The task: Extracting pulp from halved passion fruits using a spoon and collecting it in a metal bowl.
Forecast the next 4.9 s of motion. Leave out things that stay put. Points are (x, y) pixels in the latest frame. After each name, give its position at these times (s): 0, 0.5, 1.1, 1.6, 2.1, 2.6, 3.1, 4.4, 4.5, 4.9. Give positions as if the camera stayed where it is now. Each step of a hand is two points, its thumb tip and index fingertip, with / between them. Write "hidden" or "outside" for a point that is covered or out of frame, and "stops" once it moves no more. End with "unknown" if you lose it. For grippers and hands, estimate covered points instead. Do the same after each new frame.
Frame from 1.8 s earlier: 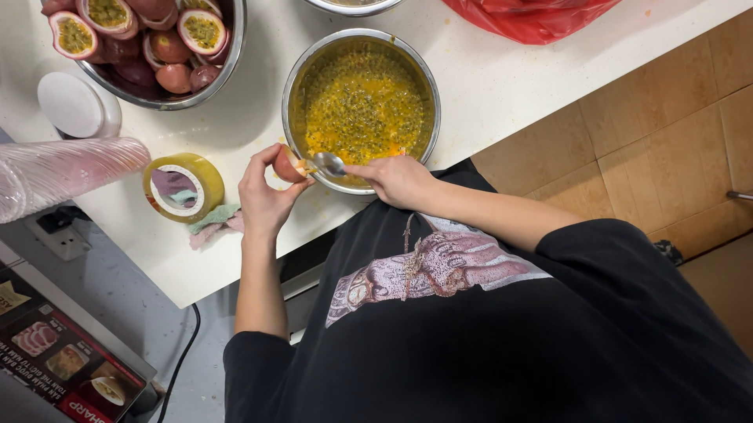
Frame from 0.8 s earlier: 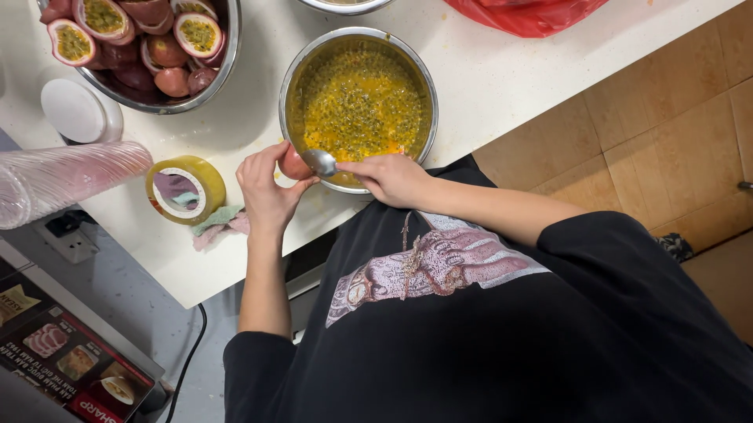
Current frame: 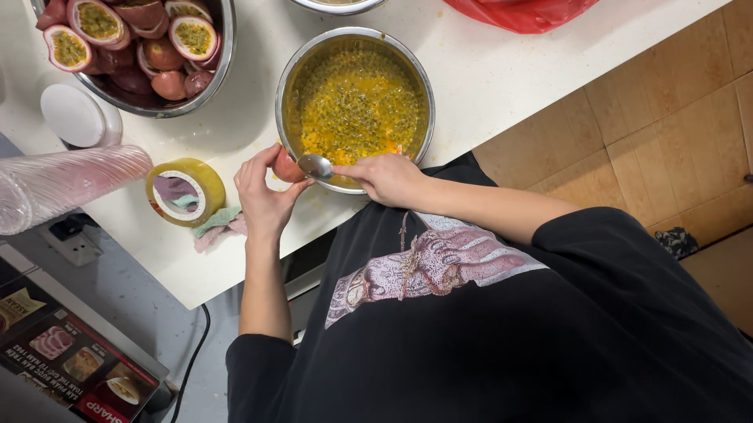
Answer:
metal spoon: (316, 167) (326, 152) (319, 163) (327, 157) (326, 166) (329, 167) (327, 163) (337, 167) (340, 161) (359, 144)
reddish passion fruit half: (288, 166) (288, 165) (291, 162) (286, 162) (291, 166) (291, 165) (290, 165) (286, 165) (285, 164) (318, 134)
left hand: (316, 185)/(278, 149) (314, 185)/(279, 147) (318, 177)/(279, 143) (312, 178)/(273, 145) (315, 178)/(280, 150) (316, 177)/(280, 149) (315, 178)/(279, 152) (313, 175)/(274, 149) (313, 175)/(272, 148) (344, 153)/(300, 117)
right hand: (359, 180)/(332, 169) (363, 172)/(341, 155) (359, 181)/(335, 170) (364, 176)/(340, 161) (366, 183)/(340, 172) (369, 183)/(342, 171) (365, 179)/(340, 168) (372, 181)/(345, 168) (375, 174)/(351, 164) (392, 158)/(375, 145)

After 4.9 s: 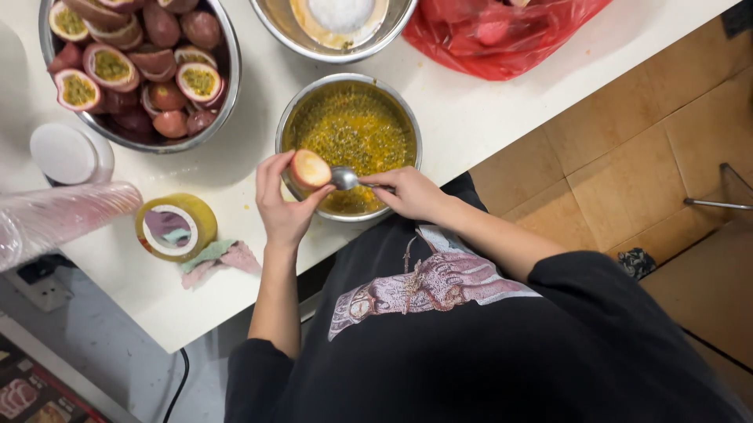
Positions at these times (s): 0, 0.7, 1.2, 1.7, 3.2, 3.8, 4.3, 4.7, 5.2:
metal spoon: (345, 179) (387, 163) (359, 161) (363, 157) (352, 171) (336, 186) (330, 176) (352, 181) (349, 180)
reddish passion fruit half: (308, 170) (452, 8) outside stops
passion fruit half: (109, 66) (109, 66) (109, 66) (104, 63) (325, 192) (308, 200) (313, 200) (320, 194) (325, 194)
left hand: (332, 187)/(291, 155) outside (141, 52)/(65, 40) (158, 56)/(107, 23) (373, 190)/(331, 155) (353, 188)/(314, 165) (344, 187)/(317, 165) (330, 171)/(325, 163) (337, 189)/(329, 166)
right hand: (376, 192)/(359, 180) (407, 172)/(391, 161) (393, 171)/(379, 161) (400, 172)/(387, 157) (396, 179)/(380, 168) (374, 187)/(356, 183) (369, 174)/(350, 170) (386, 176)/(373, 172) (385, 179)/(372, 177)

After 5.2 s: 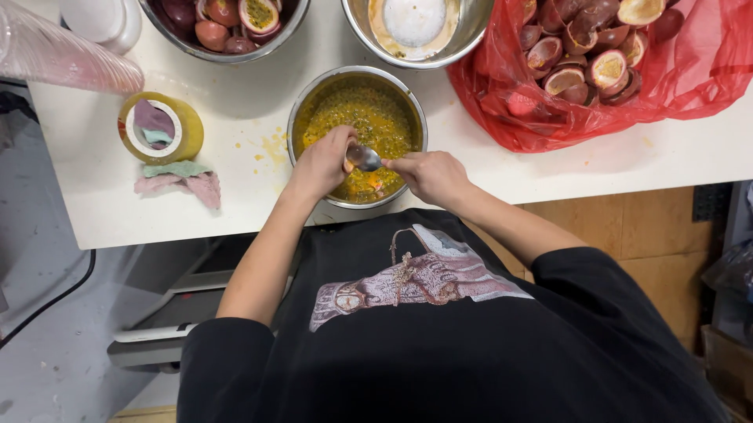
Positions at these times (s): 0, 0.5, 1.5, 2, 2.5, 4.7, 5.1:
metal spoon: (365, 157) (369, 154) (357, 166) (363, 159) (330, 178) (401, 158) (397, 141)
passion fruit half: (348, 154) (348, 155) (339, 151) (318, 164) (292, 173) (549, 49) (549, 49)
left hand: (347, 162)/(353, 137) (353, 164)/(349, 136) (342, 157)/(340, 132) (327, 177)/(319, 139) (300, 188)/(287, 153) unknown
right hand: (398, 171)/(386, 165) (406, 169)/(390, 160) (391, 176)/(380, 174) (396, 168)/(386, 161) (362, 189)/(350, 180) (432, 176)/(423, 164) (430, 169)/(422, 151)

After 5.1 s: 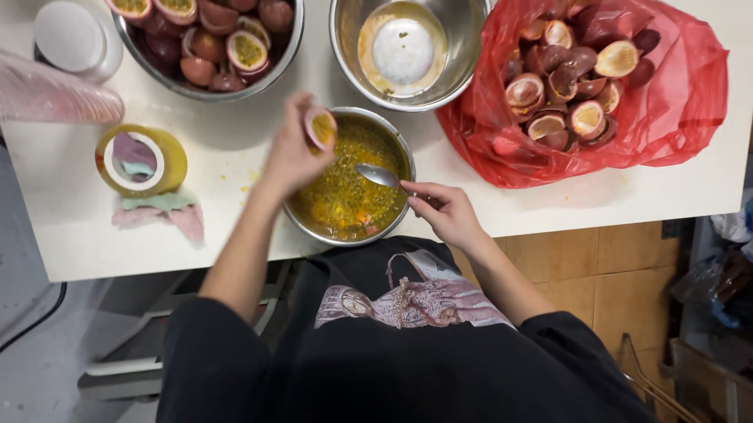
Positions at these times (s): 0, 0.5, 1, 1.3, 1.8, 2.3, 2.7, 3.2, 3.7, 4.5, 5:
metal spoon: (378, 175) (347, 179) (348, 189) (347, 175) (351, 180) (349, 183) (333, 196) (312, 199) (322, 194) (315, 198) (318, 201)
dark purple passion fruit half: (320, 128) (334, 184) (330, 181) (334, 177) (330, 177) (322, 176) (313, 194) (291, 198) stops
left hand: (329, 138)/(306, 96) (345, 199)/(337, 162) (333, 192)/(333, 164) (335, 193)/(335, 164) (329, 180)/(335, 157) (318, 190)/(325, 157) (314, 212)/(314, 171) (304, 217)/(292, 175) stops
right hand: (409, 202)/(402, 185) (383, 195)/(370, 183) (380, 200)/(371, 193) (377, 188)/(366, 180) (382, 193)/(371, 182) (385, 198)/(371, 190) (367, 214)/(354, 202) (350, 220)/(330, 205) (358, 213)/(341, 200) (352, 213)/(335, 201) (354, 215)/(336, 204)

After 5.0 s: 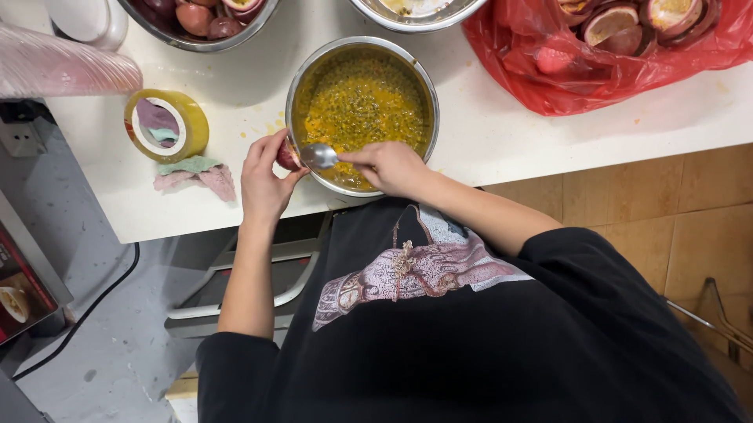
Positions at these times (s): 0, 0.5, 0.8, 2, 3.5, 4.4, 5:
metal spoon: (320, 156) (327, 146) (320, 147) (326, 149) hidden (409, 93) (328, 116)
passion fruit half: outside outside outside outside (233, 9) (227, 35) (336, 115)
left hand: (310, 173)/(287, 130) (317, 175)/(292, 132) (319, 177)/(296, 131) (315, 173)/(282, 130) (237, 16)/(198, 19) (191, 26)/(207, 13) (299, 98)/(321, 92)
right hand: (360, 169)/(340, 158) (368, 165)/(349, 152) (361, 166)/(342, 153) (361, 164)/(342, 152) (514, 49)/outside (436, 133)/(438, 108) (375, 135)/(360, 123)

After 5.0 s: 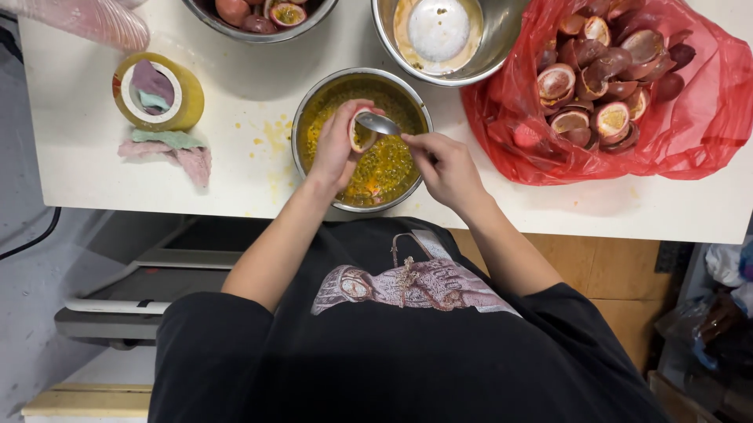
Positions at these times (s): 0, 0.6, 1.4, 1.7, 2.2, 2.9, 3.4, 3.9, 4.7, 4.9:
metal spoon: (378, 123) (379, 124) (377, 141) (372, 142) (369, 145) (367, 146) (370, 152) (381, 151) (322, 159) (324, 157)
passion fruit half: (362, 129) (363, 118) (364, 119) (361, 117) (354, 119) (356, 121) (361, 123) (323, 125) (292, 137) (291, 135)
left hand: (347, 102)/(367, 104) (360, 101)/(374, 106) (356, 100)/(371, 104) (351, 99)/(367, 101) (348, 101)/(363, 103) (347, 105)/(362, 104) (356, 110)/(368, 109) (326, 113)/(332, 107) (285, 126)/(290, 117) (278, 124)/(284, 114)
right hand: (414, 151)/(405, 137) (412, 153)/(405, 142) (408, 164)/(399, 154) (406, 164)/(395, 153) (401, 166)/(391, 156) (400, 172)/(391, 166) (403, 177)/(393, 171) (413, 178)/(404, 170) (356, 194)/(339, 171) (357, 192)/(341, 170)

